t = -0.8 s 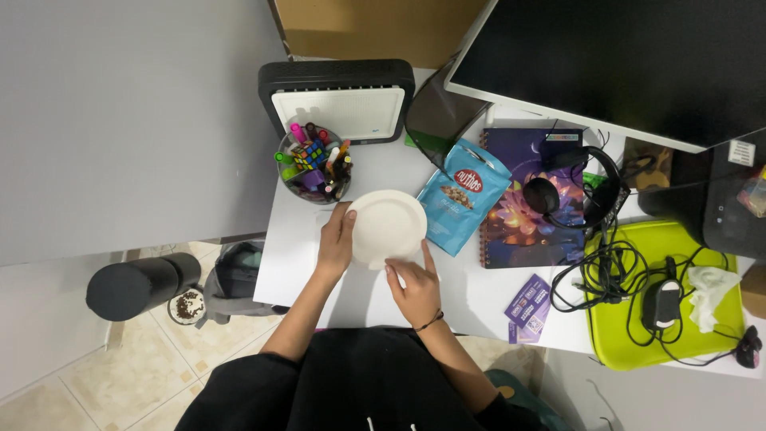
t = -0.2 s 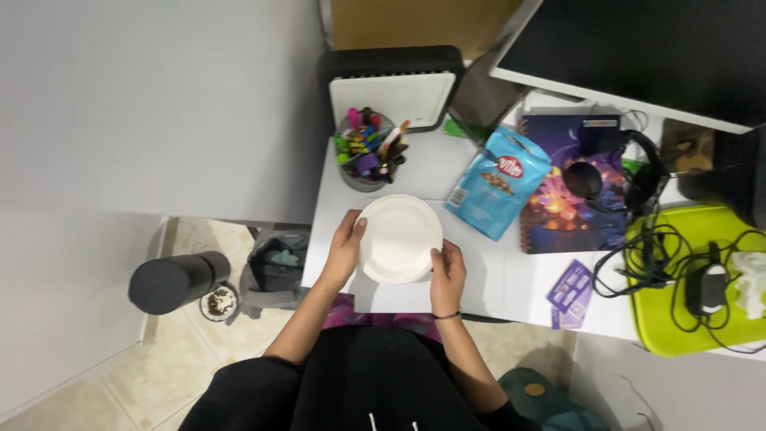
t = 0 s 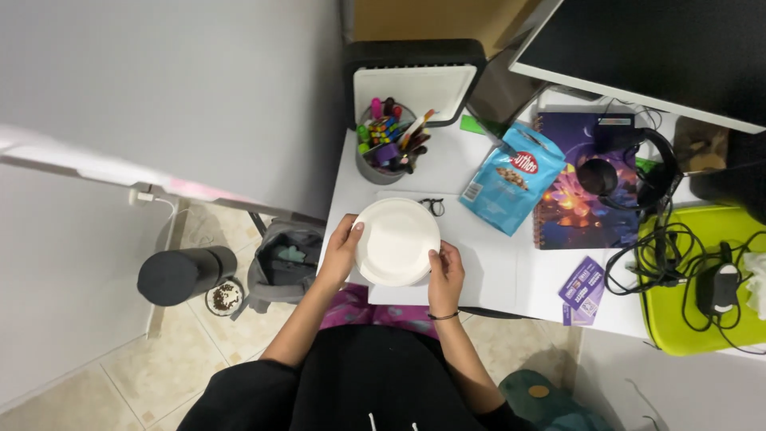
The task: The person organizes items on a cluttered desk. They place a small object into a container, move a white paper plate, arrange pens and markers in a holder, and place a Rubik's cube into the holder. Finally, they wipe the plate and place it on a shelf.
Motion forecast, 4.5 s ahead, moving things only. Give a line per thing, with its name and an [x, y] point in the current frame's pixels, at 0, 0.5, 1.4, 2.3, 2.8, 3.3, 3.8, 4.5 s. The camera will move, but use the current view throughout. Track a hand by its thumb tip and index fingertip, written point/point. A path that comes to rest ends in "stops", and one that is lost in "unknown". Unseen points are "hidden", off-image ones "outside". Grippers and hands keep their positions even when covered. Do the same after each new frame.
white paper plate: [396, 242] [385, 274] [305, 307] [208, 359] [143, 376] [143, 356] [167, 277] [161, 182]
left hand: [358, 223]/[368, 221] [343, 264]/[350, 260] [263, 290]/[274, 286] [168, 333]/[184, 327] [103, 349]/[126, 337] [100, 327]/[120, 319] [109, 249]/[134, 246] [83, 178]/[106, 162]
right hand: [433, 251]/[436, 241] [423, 277]/[426, 265] [345, 322]/[351, 311] [236, 403]/[256, 389] [169, 425]/[188, 411] [163, 406]/[182, 392] [188, 338]/[209, 320] [187, 265]/[216, 243]

